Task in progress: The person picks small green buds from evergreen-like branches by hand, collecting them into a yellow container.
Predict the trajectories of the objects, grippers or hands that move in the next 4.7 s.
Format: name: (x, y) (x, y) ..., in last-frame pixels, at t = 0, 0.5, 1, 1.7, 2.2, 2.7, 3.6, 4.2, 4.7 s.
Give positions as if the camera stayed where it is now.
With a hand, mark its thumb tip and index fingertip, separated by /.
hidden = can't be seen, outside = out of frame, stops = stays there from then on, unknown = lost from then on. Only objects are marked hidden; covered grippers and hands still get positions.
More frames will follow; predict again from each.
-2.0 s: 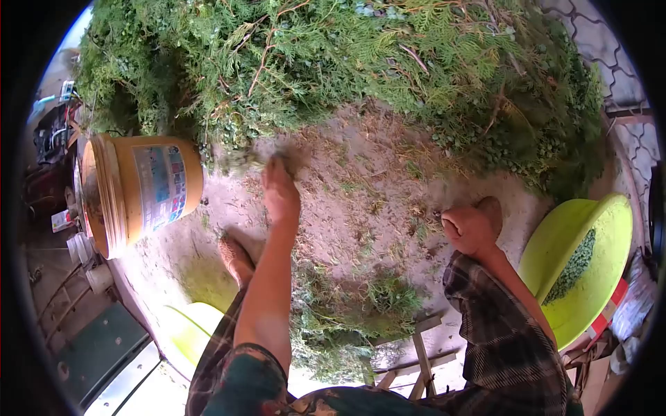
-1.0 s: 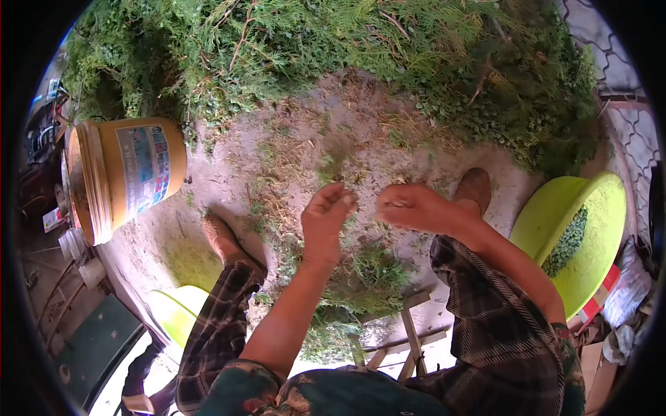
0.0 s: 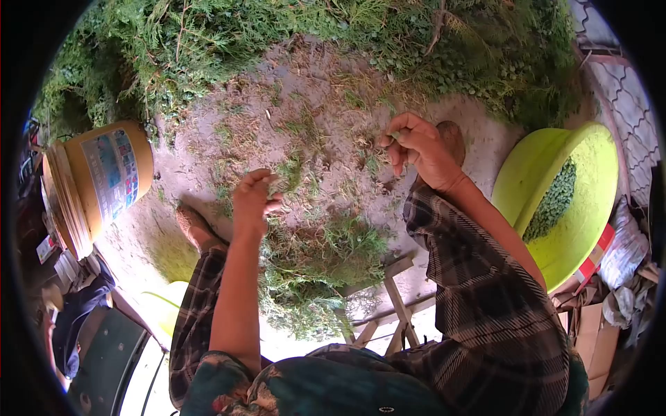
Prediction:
small green evergreen sprig: (290, 173) (305, 172) (323, 170) (338, 228) hidden hidden hidden hidden hidden
left hand: (267, 180)/(271, 174) (308, 182)/(292, 176) (318, 184)/(315, 179) (317, 231)/(319, 227) (211, 97)/(191, 94) (223, 131)/(218, 124) (273, 142)/(265, 132) (214, 132)/(210, 130) (215, 117)/(213, 114)
right hand: (399, 132)/(391, 135) (387, 141)/(390, 151) (341, 164)/(344, 162) (381, 149)/(378, 148) (382, 140)/(383, 154) (378, 137)/(375, 156) (371, 133)/(361, 144) (373, 140)/(372, 157) (374, 139)/(372, 154)

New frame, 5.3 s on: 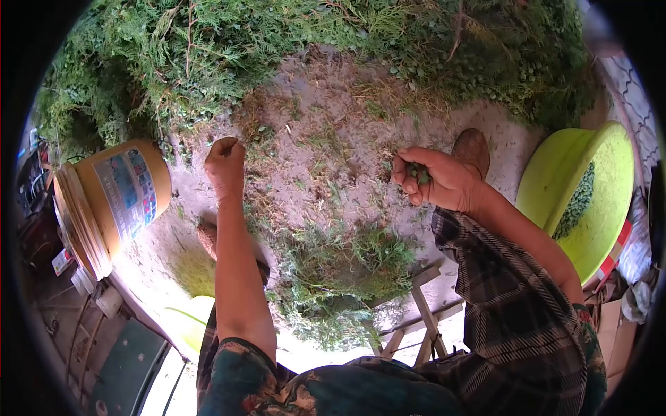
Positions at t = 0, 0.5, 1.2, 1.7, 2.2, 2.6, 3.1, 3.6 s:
handful of green buds: (417, 173) (418, 173) (420, 172) (446, 173) (427, 171) (410, 176) stops
left hand: (237, 144)/(236, 140) (255, 150)/(251, 143) (250, 139)/(248, 137) (259, 129)/(256, 126) (267, 156)/(266, 151) (269, 155)/(266, 151) (251, 124)/(244, 120) (242, 107)/(234, 101)
right hand: (405, 152)/(403, 169) (407, 152)/(403, 169) (409, 152)/(406, 168) (438, 146)/(440, 174) (416, 140)/(420, 168) (396, 152)/(391, 172) (401, 150)/(395, 169) (404, 149)/(399, 168)

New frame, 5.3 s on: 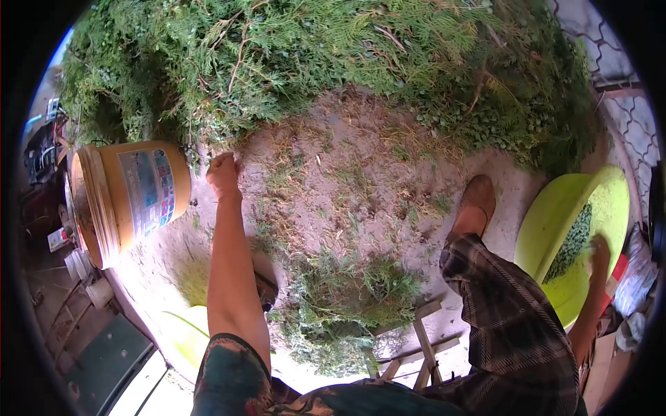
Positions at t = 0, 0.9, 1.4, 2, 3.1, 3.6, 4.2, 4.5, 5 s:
handful of green buds: hidden (267, 162) (389, 188) (434, 185) (465, 188) (448, 189) (456, 188) (444, 188) (441, 202)
left hand: (230, 155)/(232, 153) (257, 161)/(262, 143) (358, 168)/(388, 157) (364, 145)/(414, 116) (324, 187)/(377, 102) (422, 188)/(433, 178) (355, 187)/(369, 171) (422, 186)/(429, 163) (425, 192)/(426, 182)
right hand: (608, 244)/(609, 238) (418, 203)/(411, 202) (409, 166)/(383, 179) (510, 151)/(428, 132) (465, 145)/(425, 146) (450, 155)/(415, 151) (455, 156)/(431, 157) (449, 155)/(422, 154) (435, 164)/(418, 166)

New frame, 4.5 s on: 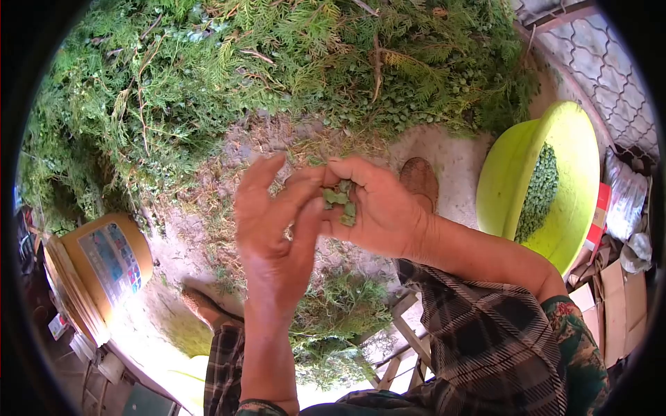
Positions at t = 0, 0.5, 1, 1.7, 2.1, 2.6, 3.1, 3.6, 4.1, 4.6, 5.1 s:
handful of green buds: (340, 200) (347, 213) (343, 220) (341, 217) (327, 240) (328, 236) (332, 232) (337, 220) (351, 205) (352, 207) hidden
left hand: (311, 207)/(309, 182) (324, 209)/(321, 199) (189, 197)/(188, 194) (175, 201)/(174, 201) (222, 227)/(226, 220) (163, 224)/(155, 221) (200, 243)/(199, 211) (292, 214)/(298, 179) (272, 203)/(265, 179) (319, 207)/(318, 200) (194, 206)/(187, 197)
right hand: (334, 162)/(308, 171) (329, 175)/(313, 183) (326, 189)/(327, 214) (326, 193)/(323, 211) (316, 215)/(307, 236) (311, 212)/(311, 231) (314, 209)/(306, 220) (333, 177)/(308, 200) (346, 167)/(316, 188) (349, 170)/(320, 184) (582, 147)/(569, 146)

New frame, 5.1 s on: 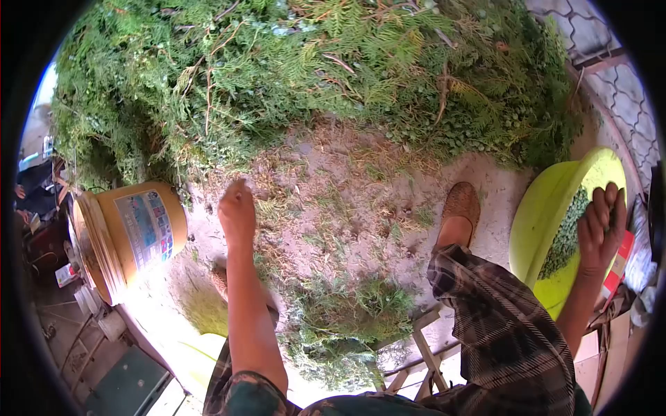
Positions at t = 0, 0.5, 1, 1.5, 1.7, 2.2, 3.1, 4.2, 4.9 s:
thin evergreen twig: hidden (252, 169) (260, 200) (253, 217) (288, 237) (313, 251) (337, 283) (259, 282) hidden
left hand: (248, 191)/(241, 181) (248, 180)/(239, 170) (235, 200)/(220, 188) (229, 217)/(216, 203) (265, 225)/(238, 197) (281, 255)/(262, 228) (289, 286)/(283, 273) (254, 276)/(246, 263) (260, 188)/(255, 191)
right hand: (610, 195)/(600, 193) (463, 230)/(455, 215) (423, 228)/(416, 221) (399, 229)/(390, 219) (342, 256)/(331, 212) (329, 262)/(327, 257) (378, 258)/(367, 252) (383, 256)/(381, 267) (432, 168)/(433, 199)

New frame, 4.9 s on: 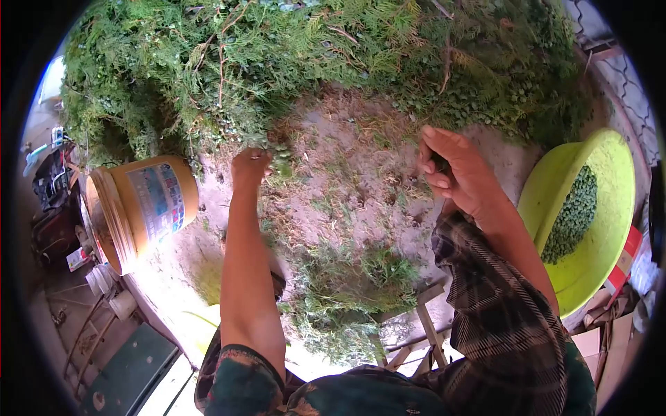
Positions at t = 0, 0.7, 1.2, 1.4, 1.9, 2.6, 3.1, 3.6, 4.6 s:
evergreen sprig with bud cluster: (279, 162) (237, 332) outside outside outside outside outside outside outside
left hand: (270, 155)/(265, 159) (208, 253)/(206, 235) outside outside outside outside (138, 408)/(143, 403) outside (185, 378)/(187, 370)
right hand: (430, 127)/(432, 158) (467, 156)/(432, 178) unknown

